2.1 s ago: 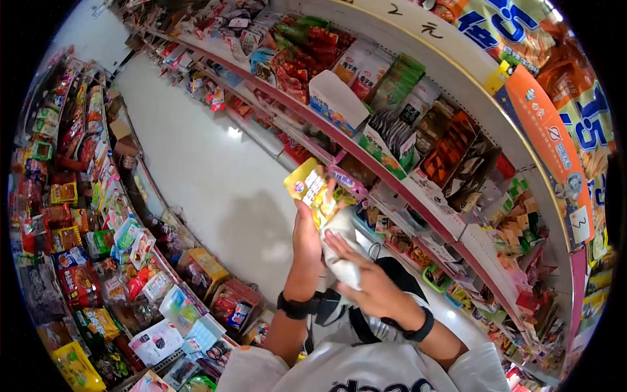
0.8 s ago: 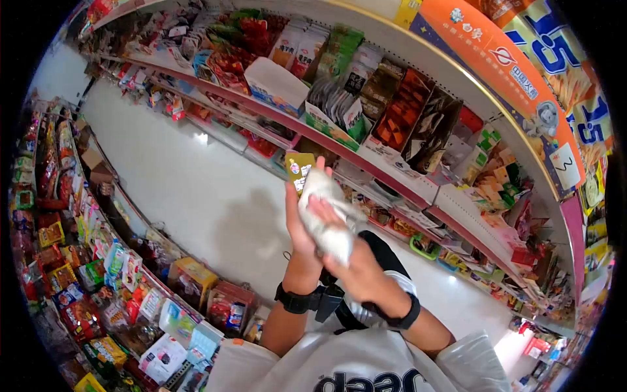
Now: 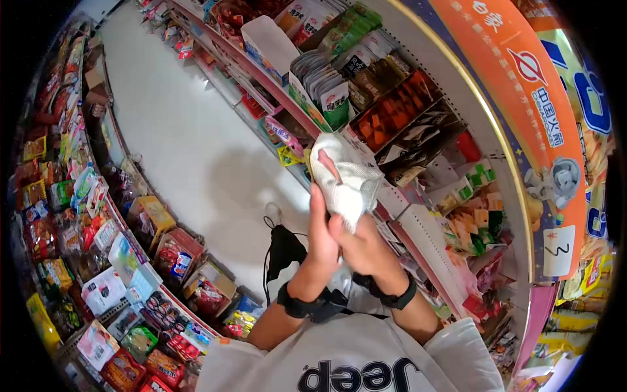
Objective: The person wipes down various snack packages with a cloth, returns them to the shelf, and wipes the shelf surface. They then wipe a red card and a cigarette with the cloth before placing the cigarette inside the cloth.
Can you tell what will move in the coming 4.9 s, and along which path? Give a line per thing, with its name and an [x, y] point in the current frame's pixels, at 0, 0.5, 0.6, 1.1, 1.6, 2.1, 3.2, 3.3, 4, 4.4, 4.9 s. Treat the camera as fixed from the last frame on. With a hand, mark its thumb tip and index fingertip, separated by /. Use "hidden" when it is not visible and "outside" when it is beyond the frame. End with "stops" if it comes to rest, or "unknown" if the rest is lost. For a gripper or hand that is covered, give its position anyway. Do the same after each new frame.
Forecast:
white cleaning cloth: [346, 181] [409, 195] [343, 187] [300, 194] [325, 107] [295, 185] [407, 114] [402, 112] [380, 128] [372, 139] [304, 268]
gold-yellow snack packet: [311, 165] [303, 208] [290, 164] [269, 127] [273, 84] [275, 111] [387, 70] [383, 70] [379, 83] [374, 95] hidden
left hand: [303, 186]/[324, 160] [260, 195]/[304, 143] [268, 197]/[313, 156] [259, 128]/[280, 116] [263, 100]/[293, 97] [261, 87]/[292, 87] [347, 129]/[350, 115] [352, 127]/[355, 112] [356, 72]/[369, 64] [362, 79]/[368, 78] [369, 88]/[367, 88]
right hand: [329, 219]/[320, 180] [421, 209]/[406, 182] [333, 254]/[322, 198] [300, 226]/[296, 191] [283, 161]/[286, 86] [292, 201]/[296, 185] [412, 77]/[433, 69] [400, 78]/[419, 68] [378, 96]/[394, 76] [374, 106]/[386, 88] [305, 264]/[302, 231]

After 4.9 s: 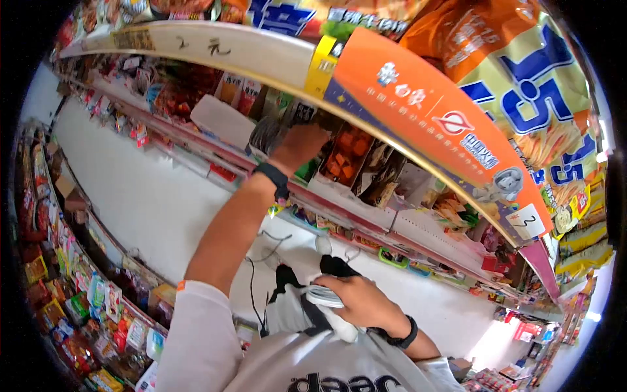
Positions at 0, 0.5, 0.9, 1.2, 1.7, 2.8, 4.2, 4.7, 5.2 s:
white cleaning cloth: [331, 309] [353, 292] [388, 287] [422, 289] [444, 262] [436, 267] [408, 264] [431, 250] [427, 247]
clear packet of brown snacks with white label: hidden hidden hidden [366, 191] [411, 257] [403, 259] [386, 217] [366, 269] [404, 281]
left hand: [323, 132]/[322, 131] [317, 157]/[320, 130] [357, 188]/[355, 166] [375, 194]/[367, 189] [403, 255]/[411, 244] [406, 271]/[412, 264] [378, 247]/[392, 235] [377, 283]/[360, 249] [412, 287]/[408, 247]
right hand: [330, 305]/[317, 282] [354, 301]/[357, 282] [393, 297]/[393, 279] [431, 292]/[429, 284] [459, 252]/[448, 247] [431, 295]/[436, 274] [402, 297]/[399, 268] [466, 239]/[448, 229] [418, 266]/[431, 236]

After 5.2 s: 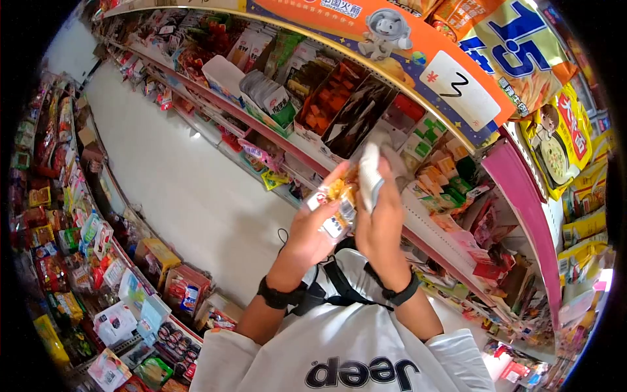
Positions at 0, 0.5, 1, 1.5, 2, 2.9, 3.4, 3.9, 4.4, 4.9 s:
white cleaning cloth: [373, 174] [352, 193] [335, 197] [346, 188] [326, 197] [371, 235] [346, 170] [357, 179] [371, 218] [385, 260]
clear packet of brown snacks with white label: [336, 201] [331, 205] [326, 209] [323, 212] [334, 203] [354, 189] [343, 138] [344, 147] stops
left hand: [341, 203]/[347, 166] [311, 188]/[343, 180] [305, 194]/[331, 184] [304, 200]/[330, 190] [301, 199]/[324, 191] [341, 240]/[360, 209] [328, 171]/[329, 160] [325, 150]/[323, 133] [336, 147]/[343, 141] [334, 142]/[335, 136]
right hand: [363, 198]/[377, 162] [332, 238]/[332, 198] [341, 236]/[327, 200] [342, 217]/[340, 186] [320, 234]/[312, 205] [359, 201]/[356, 197] [349, 139]/[353, 131] [352, 153]/[359, 146] [372, 208]/[382, 183] [387, 262]/[388, 245]

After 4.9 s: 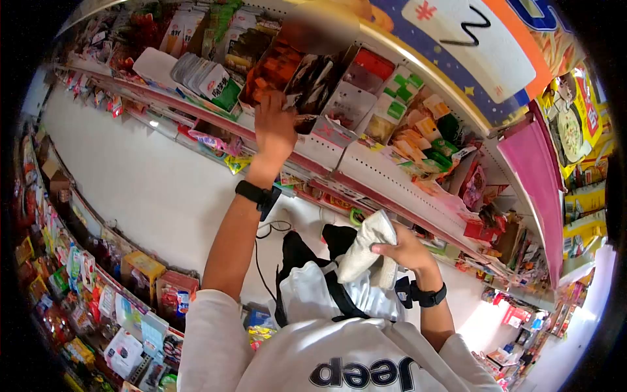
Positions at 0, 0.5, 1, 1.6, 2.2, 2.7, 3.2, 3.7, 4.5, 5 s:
white cleaning cloth: [368, 247] [401, 243] [436, 236] [416, 216] [413, 208] [410, 203] [430, 239] [365, 288] [334, 287] [375, 269]
orange snack pouch with white and red top: [453, 162] [453, 162] [453, 162] [453, 162] [469, 148] [463, 158] [375, 266] [333, 247] [312, 248] [347, 280]
left hand: [288, 117]/[289, 110] [397, 247]/[392, 238] [407, 220]/[409, 201] [396, 213]/[398, 197] [465, 155]/[462, 143] [471, 180]/[470, 172] [374, 257]/[386, 241] [332, 291]/[352, 261] [323, 319]/[324, 283] [347, 294]/[359, 258]
right hand: [371, 250]/[369, 228] [409, 254]/[404, 240] [437, 246]/[432, 228] [422, 235]/[420, 227] [416, 234]/[415, 218] [414, 230]/[413, 215] [438, 234]/[434, 224] [379, 308]/[360, 295] [356, 309]/[330, 302] [372, 298]/[373, 277]

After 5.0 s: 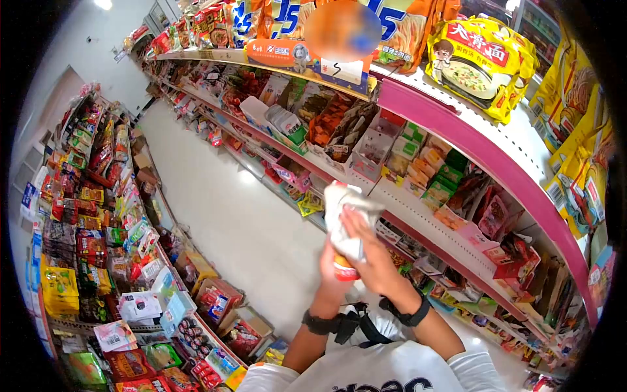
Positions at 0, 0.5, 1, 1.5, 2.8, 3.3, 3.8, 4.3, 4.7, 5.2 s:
white cleaning cloth: [350, 218] [367, 238] [426, 276] [472, 292] [438, 276] [416, 260] [431, 205] [242, 131] [189, 89] [150, 85]
orange snack pouch with white and red top: [342, 250] [362, 279] [370, 272] [438, 296] [412, 271] [388, 250] [414, 204] hidden hidden hidden
left hand: [329, 237]/[345, 217] [346, 257]/[366, 242] [371, 287]/[366, 258] [451, 312]/[432, 291] [435, 304]/[422, 280] [385, 250]/[378, 237] [301, 242]/[308, 237] [205, 145]/[215, 139] [165, 192]/[175, 196] [137, 153]/[138, 155]
right hand: [352, 256]/[343, 216] [361, 269]/[359, 235] [447, 263]/[435, 255] [478, 296]/[458, 293] [438, 295]/[426, 279] [402, 273]/[401, 264] [435, 205]/[443, 189] [248, 117]/[261, 110] [187, 84]/[198, 77] [151, 84]/[158, 80]

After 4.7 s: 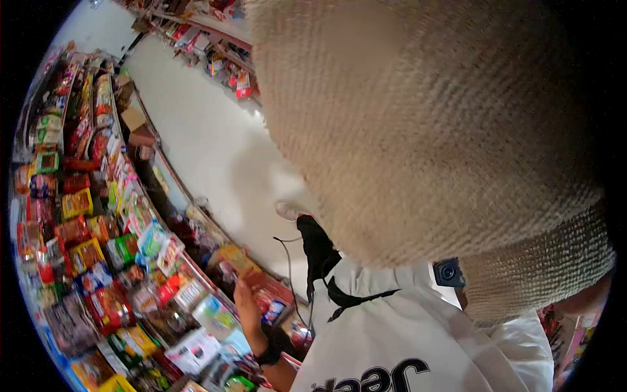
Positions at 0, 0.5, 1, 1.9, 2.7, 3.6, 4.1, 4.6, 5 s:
white cleaning cloth: [431, 147] [137, 30] [125, 15] [125, 3] outside [106, 15] [112, 18] [116, 16] [111, 9]
left hand: [241, 281]/[251, 269] [130, 161]/[132, 158] [123, 100]/[132, 103] [122, 39]/[124, 42] [130, 16]/[133, 17] [120, 30]/[123, 32] [119, 30]/[122, 30] [119, 32]/[121, 31] [120, 17]/[122, 15]
right hand: [503, 198]/[491, 125] [140, 28]/[160, 12] [121, 17]/[130, 9] [119, 8]/[126, 3] [118, 0]/outside [100, 16]/[106, 11] [105, 16]/[112, 13] [110, 14]/[116, 11] [111, 12]/[111, 10]

